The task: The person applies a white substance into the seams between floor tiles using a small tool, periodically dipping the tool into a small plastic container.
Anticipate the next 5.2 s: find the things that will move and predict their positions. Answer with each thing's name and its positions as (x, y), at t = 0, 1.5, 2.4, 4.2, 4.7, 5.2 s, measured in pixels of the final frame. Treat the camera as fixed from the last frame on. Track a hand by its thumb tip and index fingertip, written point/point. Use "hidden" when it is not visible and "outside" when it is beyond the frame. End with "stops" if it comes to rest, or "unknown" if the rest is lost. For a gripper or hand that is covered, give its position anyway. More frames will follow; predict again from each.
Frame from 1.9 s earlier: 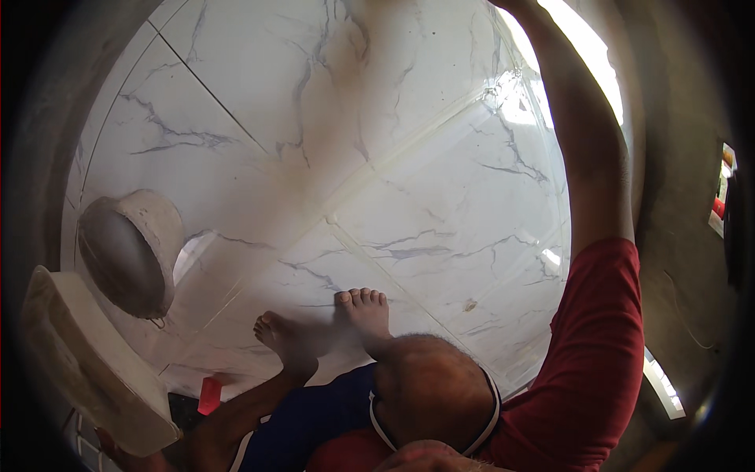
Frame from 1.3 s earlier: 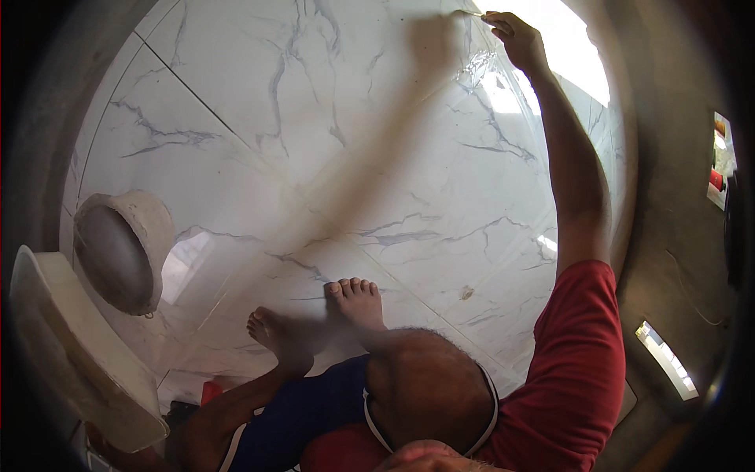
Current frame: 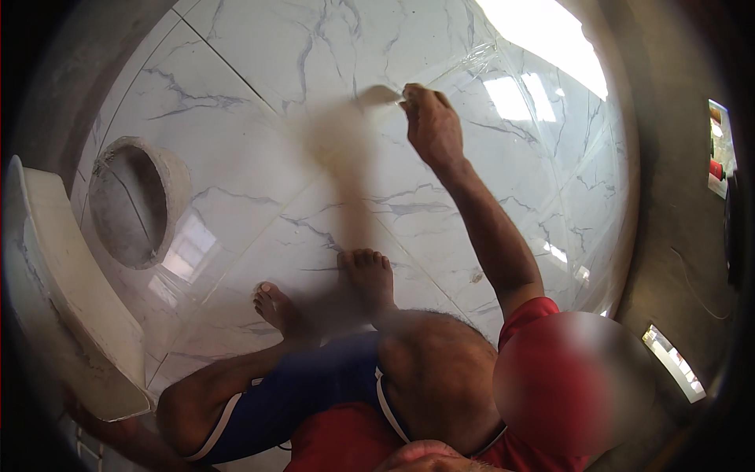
metal putty knife with wooden handle: (401, 97) (505, 52) (383, 126) (349, 138) (388, 144) (344, 166)
white rectangular plastic container: (73, 295) (80, 291) (83, 299) (98, 316) (105, 329) (95, 382)
left hand: (103, 376)/(75, 371) (110, 375)/(79, 365) (111, 378)/(81, 371) (114, 401)/(91, 400) (134, 408)/(108, 405) (280, 299)/(264, 291)
right hand: (405, 102)/(411, 90) (505, 50)/(512, 45) (384, 143)/(386, 129) (354, 153)/(351, 140) (389, 144)/(400, 126) (341, 183)/(344, 158)

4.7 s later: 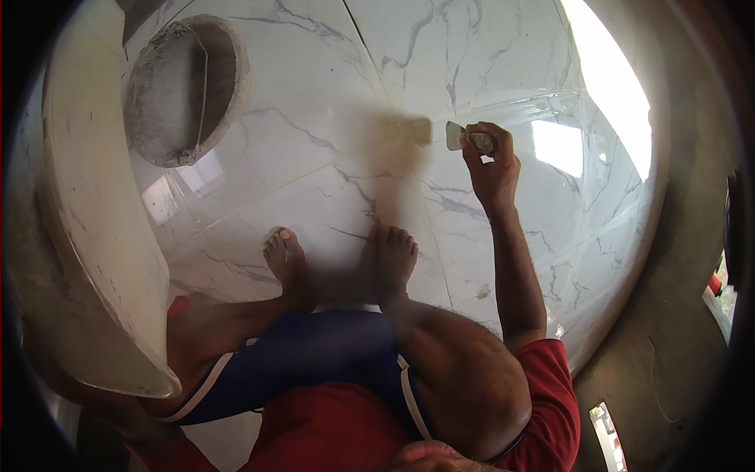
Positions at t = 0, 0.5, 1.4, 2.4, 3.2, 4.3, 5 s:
metal putty knife with wooden handle: (467, 138) (418, 142) (384, 74) (358, 19) (360, 18) (368, 56) outside
white rectangular plastic container: (94, 224) (60, 283) (87, 369) (91, 373) (89, 376) (88, 353) hidden
left hand: (99, 329)/(69, 318) (293, 251)/(278, 238) (292, 253)/(281, 239) (303, 262)/(279, 236) (304, 266)/(283, 240) (292, 248)/(280, 243) unknown
right hand: (468, 139)/(485, 128) (408, 157)/(421, 134) (377, 68)/(390, 48) (352, 5)/outside (353, 7)/outside (355, 44)/(378, 29) outside

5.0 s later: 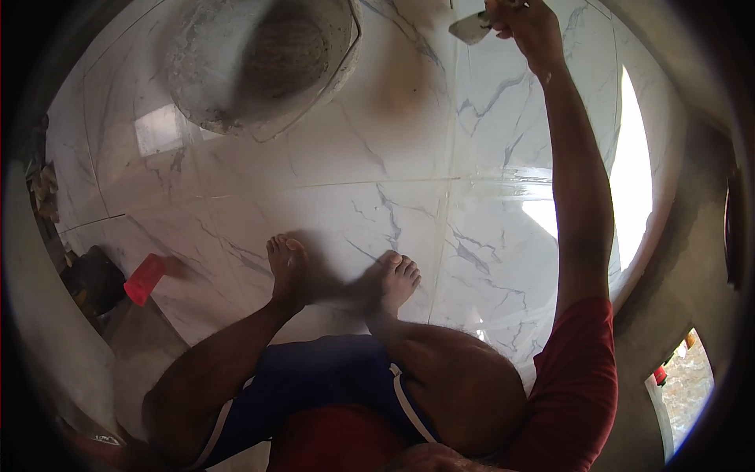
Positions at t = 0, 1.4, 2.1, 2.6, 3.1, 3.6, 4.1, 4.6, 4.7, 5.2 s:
metal putty knife with wooden handle: (483, 22) outside (460, 33) (467, 67) (467, 47) (466, 27) outside (476, 28) (483, 57) (477, 47)
white rectangular plastic container: hidden (53, 327) (49, 326) (50, 309) (49, 319) (47, 309) (46, 310) (49, 316) (50, 315) (53, 311)
right hand: (484, 7)/(496, 7) outside outside (463, 61)/(477, 45) outside (465, 6)/(489, 2) outside (478, 6)/outside (479, 38)/(487, 23) outside

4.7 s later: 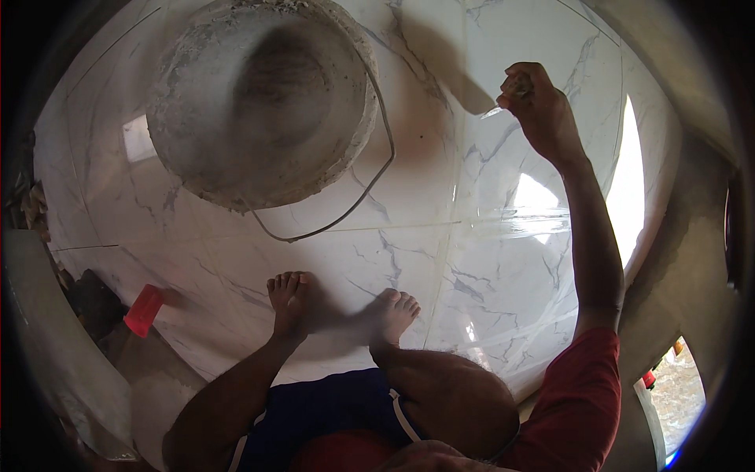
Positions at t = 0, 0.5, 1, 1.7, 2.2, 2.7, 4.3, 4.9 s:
metal putty knife with wooden handle: (504, 103) (499, 92) (494, 81) outside outside hidden (489, 154) (484, 179)
white rectangular plastic container: (61, 360) (63, 354) (67, 356) (66, 362) (70, 371) (55, 358) hidden (66, 399)
left hand: (307, 302)/(307, 279) (307, 302)/(307, 276) (309, 295)/(307, 279) (307, 303)/(308, 279) (309, 299)/(307, 278) (308, 305)/(310, 280) (322, 304)/(314, 280) unknown
right hand: (502, 83)/(512, 64) outside (499, 59)/(521, 55) outside outside outside (491, 144)/(511, 128) (484, 165)/(500, 147)

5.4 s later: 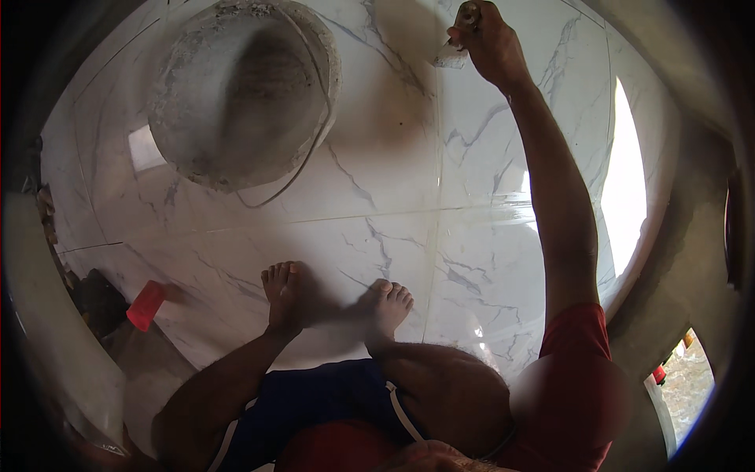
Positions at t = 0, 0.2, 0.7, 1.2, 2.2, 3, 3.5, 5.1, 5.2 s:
metal putty knife with wooden handle: (455, 45) (447, 5) (452, 24) (457, 44) outside (481, 217) (463, 285) (550, 305) (555, 314)
white rectangular plastic container: (62, 340) (64, 330) (64, 342) (70, 328) (67, 336) (29, 287) (26, 174) (446, 258) (455, 255)
right hand: (451, 29)/(466, 13) outside outside (454, 29)/(479, 22) outside (494, 211)/(498, 205) (471, 289)/(474, 280) (551, 315)/(560, 306) (558, 327)/(567, 316)

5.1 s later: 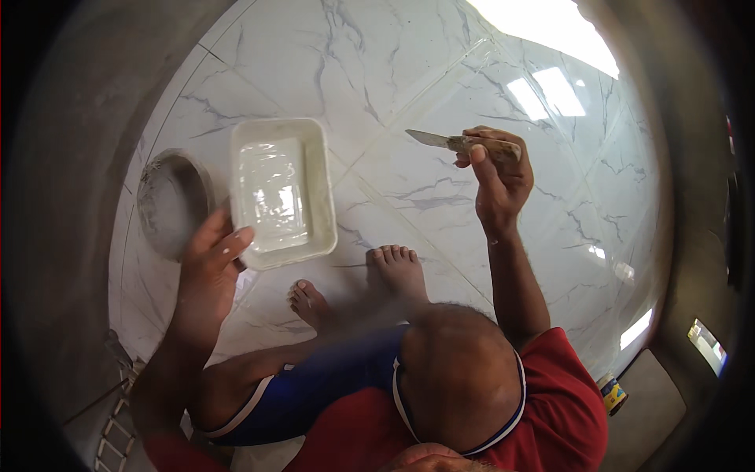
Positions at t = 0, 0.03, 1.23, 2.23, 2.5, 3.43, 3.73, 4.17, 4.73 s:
metal putty knife with wooden handle: (458, 143) (456, 143) (444, 123) (473, 70) (471, 70) (489, 59) (489, 57) (480, 51) (447, 70)
white rectangular plastic container: (283, 192) (297, 186) (420, 133) (432, 171) (442, 180) (441, 179) (441, 179) (439, 179) (423, 182)
left hand: (239, 234)/(244, 198) (261, 222)/(263, 190) (421, 155)/(402, 136) (424, 198)/(405, 173) (434, 206)/(414, 182) (434, 206)/(412, 182) (433, 206)/(410, 182) (431, 206)/(409, 182) (413, 209)/(399, 185)
right hand: (469, 149)/(476, 134) (474, 151)/(481, 133) (464, 111)/(463, 120) (488, 71)/(489, 75) (486, 71)/(487, 74) (500, 60)/(504, 65) (499, 61)/(505, 63) (483, 50)/(495, 52) (445, 72)/(452, 68)

